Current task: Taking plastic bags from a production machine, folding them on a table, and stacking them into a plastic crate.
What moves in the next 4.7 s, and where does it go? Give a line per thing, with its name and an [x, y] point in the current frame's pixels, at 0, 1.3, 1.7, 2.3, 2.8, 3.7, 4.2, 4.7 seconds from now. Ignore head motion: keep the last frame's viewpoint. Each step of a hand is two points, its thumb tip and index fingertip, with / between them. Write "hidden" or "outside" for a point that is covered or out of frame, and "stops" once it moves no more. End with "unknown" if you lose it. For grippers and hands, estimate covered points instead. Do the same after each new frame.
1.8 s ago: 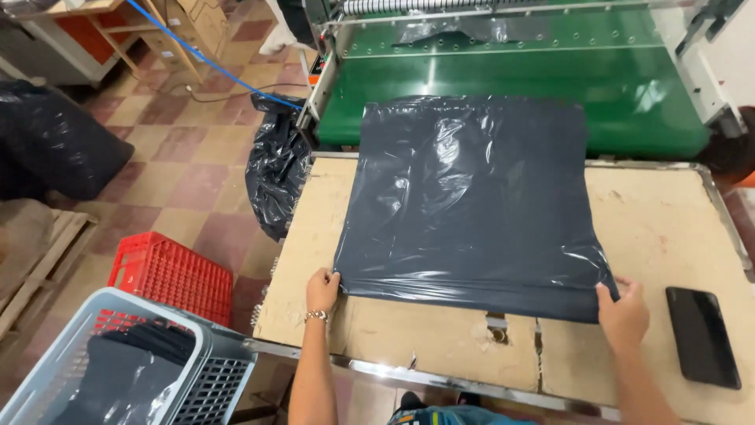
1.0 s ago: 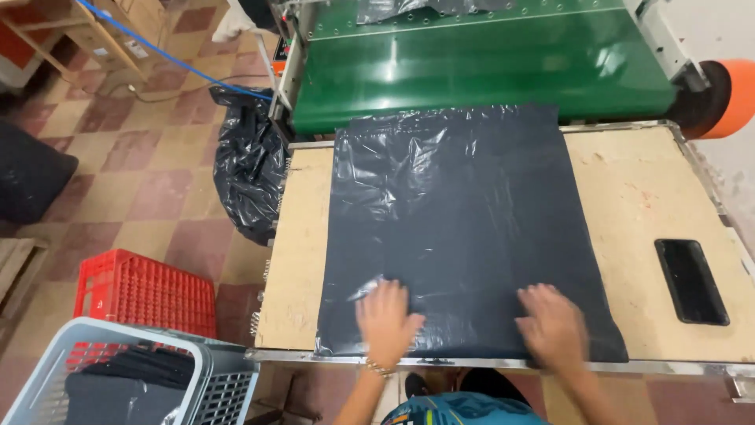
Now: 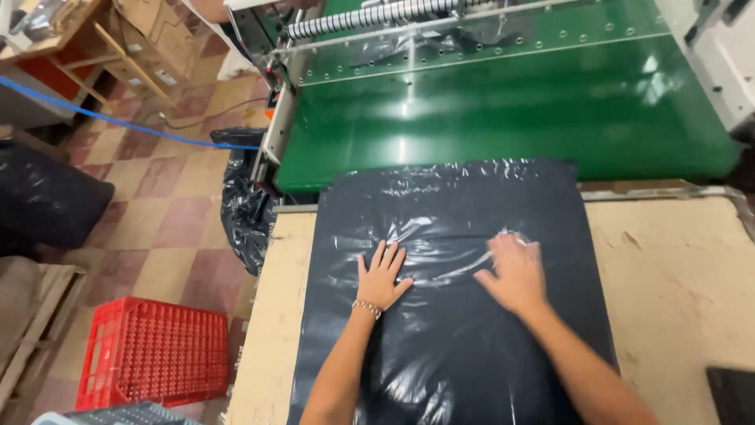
bunch of black plastic bags: [454, 301] [450, 358] [458, 359] [450, 346] [448, 355] [450, 351] [453, 350] [450, 364]
left hand: [414, 282]/[406, 253] [296, 291]/[295, 272] [349, 260]/[349, 249] [302, 300]/[307, 298] [318, 391]/[318, 402] [357, 377]/[327, 350] [375, 340]/[349, 305] outside
right hand: [478, 271]/[491, 242] [605, 309]/[572, 292] [533, 259]/[526, 244] [587, 292]/[592, 309] [585, 394]/[581, 411] [519, 377]/[552, 342] [491, 315]/[515, 285] outside/[383, 401]

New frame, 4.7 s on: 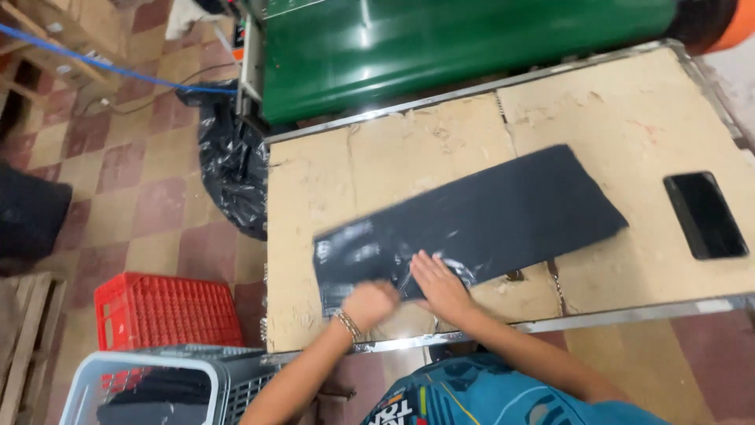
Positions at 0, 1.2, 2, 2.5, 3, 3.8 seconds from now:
bunch of black plastic bags: [462, 230] [522, 245] [399, 277] outside outside outside
left hand: [394, 303]/[392, 305] [472, 225]/[452, 219] [346, 367]/[328, 354] outside outside outside
right hand: [419, 307]/[411, 271] [574, 288]/[571, 286] [434, 258]/[429, 246] outside outside outside

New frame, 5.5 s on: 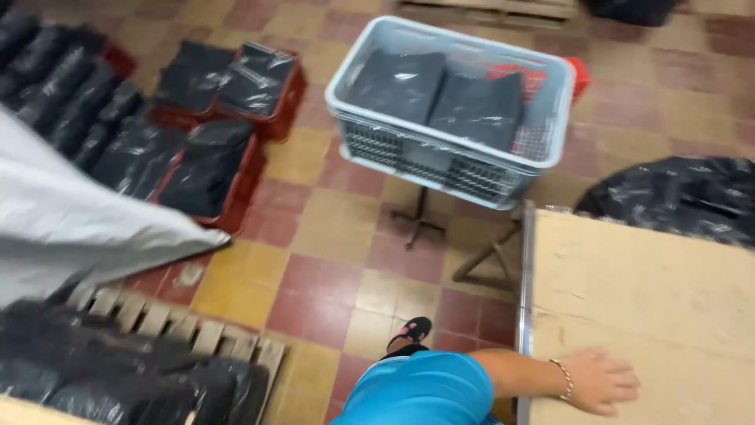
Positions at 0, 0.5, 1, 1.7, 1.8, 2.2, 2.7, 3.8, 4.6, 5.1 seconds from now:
left hand: [618, 414]/[638, 397] [616, 400]/[634, 383] [610, 396]/[629, 377] [613, 412]/[634, 398] [611, 410]/[632, 396] [623, 413]/[632, 402] outside outside outside outside

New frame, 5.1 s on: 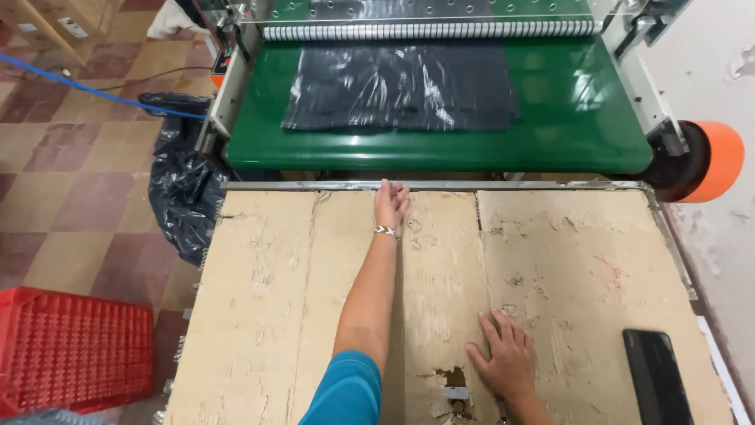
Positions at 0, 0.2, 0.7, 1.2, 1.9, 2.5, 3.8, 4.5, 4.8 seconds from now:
bunch of black plastic bags: [401, 77] [401, 99] hidden hidden outside outside outside [413, 222] [415, 191]
left hand: [382, 181]/[393, 181] [364, 174]/[372, 176] [348, 273]/[334, 259] outside [290, 295]/[253, 268] [251, 366]/[243, 376] [307, 390]/[271, 365] [342, 236]/[320, 214] [380, 240]/[368, 213]
right hand: [468, 346]/[481, 314] [468, 342]/[481, 312] [488, 343]/[495, 317] [535, 417]/[518, 403] [533, 290]/[541, 283] [555, 364]/[575, 343] [484, 383]/[515, 352] [456, 218]/[469, 198] [494, 178]/[512, 184]

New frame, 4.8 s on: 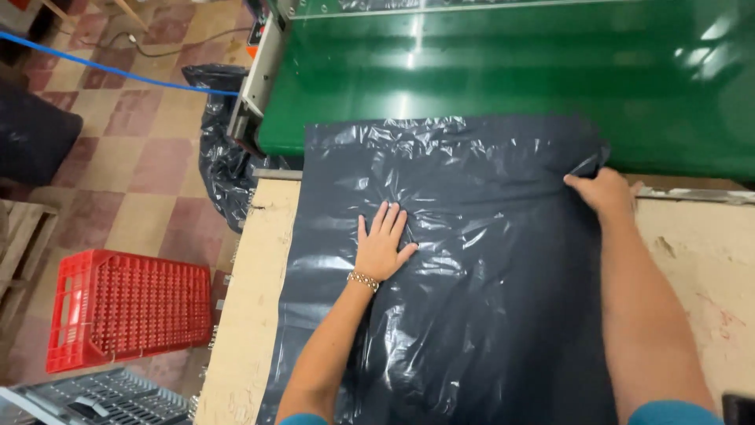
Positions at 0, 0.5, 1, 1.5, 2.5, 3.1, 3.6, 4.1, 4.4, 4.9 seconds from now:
bunch of black plastic bags: [446, 272] [456, 338] [449, 355] [446, 344] [440, 385] [445, 391] [441, 374] [450, 384] outside [521, 420]
left hand: [417, 245]/[405, 212] [341, 248]/[339, 237] [322, 228]/[315, 220] [313, 228]/[313, 219] [283, 410]/[284, 413] outside/[357, 395] [434, 361]/[419, 313] outside/[340, 407] outside [424, 399]/[420, 400]
right hand: [565, 176]/[589, 182] [625, 261]/[623, 247] [559, 240]/[557, 223] [554, 241]/[553, 221] outside/[583, 424] outside/[476, 378] [427, 347]/[442, 308] outside/[406, 391] outside outside

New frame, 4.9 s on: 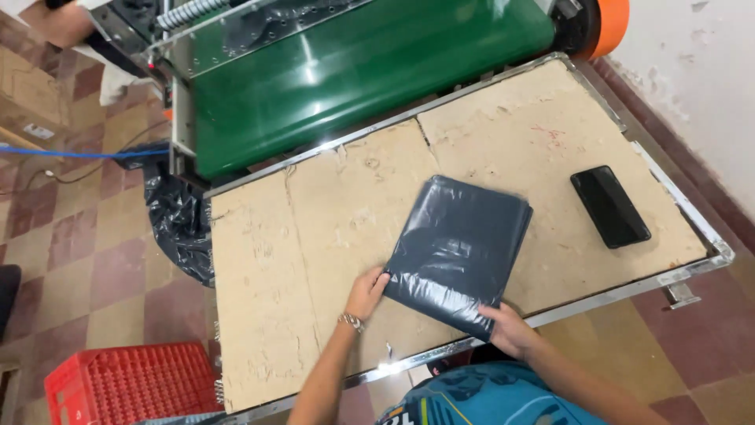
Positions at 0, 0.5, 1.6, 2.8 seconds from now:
bunch of black plastic bags: [458, 254] [466, 252] outside outside
left hand: [388, 274]/[388, 282] [427, 217]/[409, 207] outside outside
right hand: [476, 307]/[467, 297] [511, 291]/[507, 290] outside outside

